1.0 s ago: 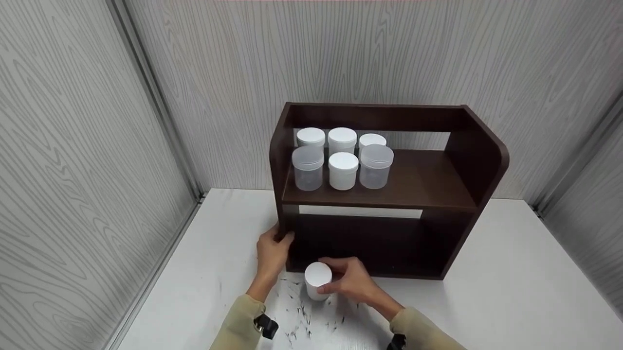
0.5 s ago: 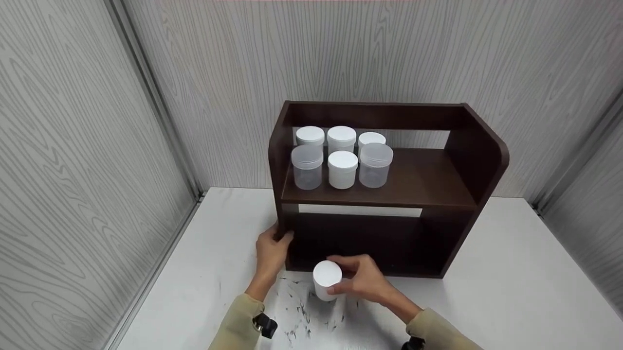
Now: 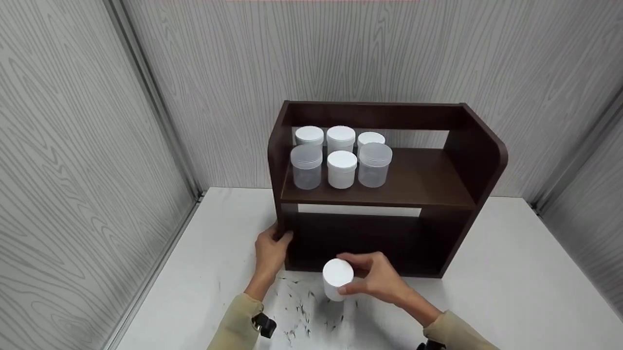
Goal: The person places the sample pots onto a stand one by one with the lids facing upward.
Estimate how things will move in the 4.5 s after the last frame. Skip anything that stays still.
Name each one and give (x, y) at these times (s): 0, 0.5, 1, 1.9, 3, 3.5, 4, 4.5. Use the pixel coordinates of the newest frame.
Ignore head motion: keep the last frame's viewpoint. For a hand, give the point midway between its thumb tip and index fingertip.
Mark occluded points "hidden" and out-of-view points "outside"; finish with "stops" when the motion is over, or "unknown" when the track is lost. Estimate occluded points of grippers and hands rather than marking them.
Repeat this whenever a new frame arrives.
white sample pot with lid: (337, 279) (347, 275) (360, 266) (384, 241) (404, 195) (411, 179) (412, 171) (410, 166)
right hand: (332, 268) (344, 264) (357, 254) (381, 227) (402, 179) (409, 162) (410, 154) (407, 150)

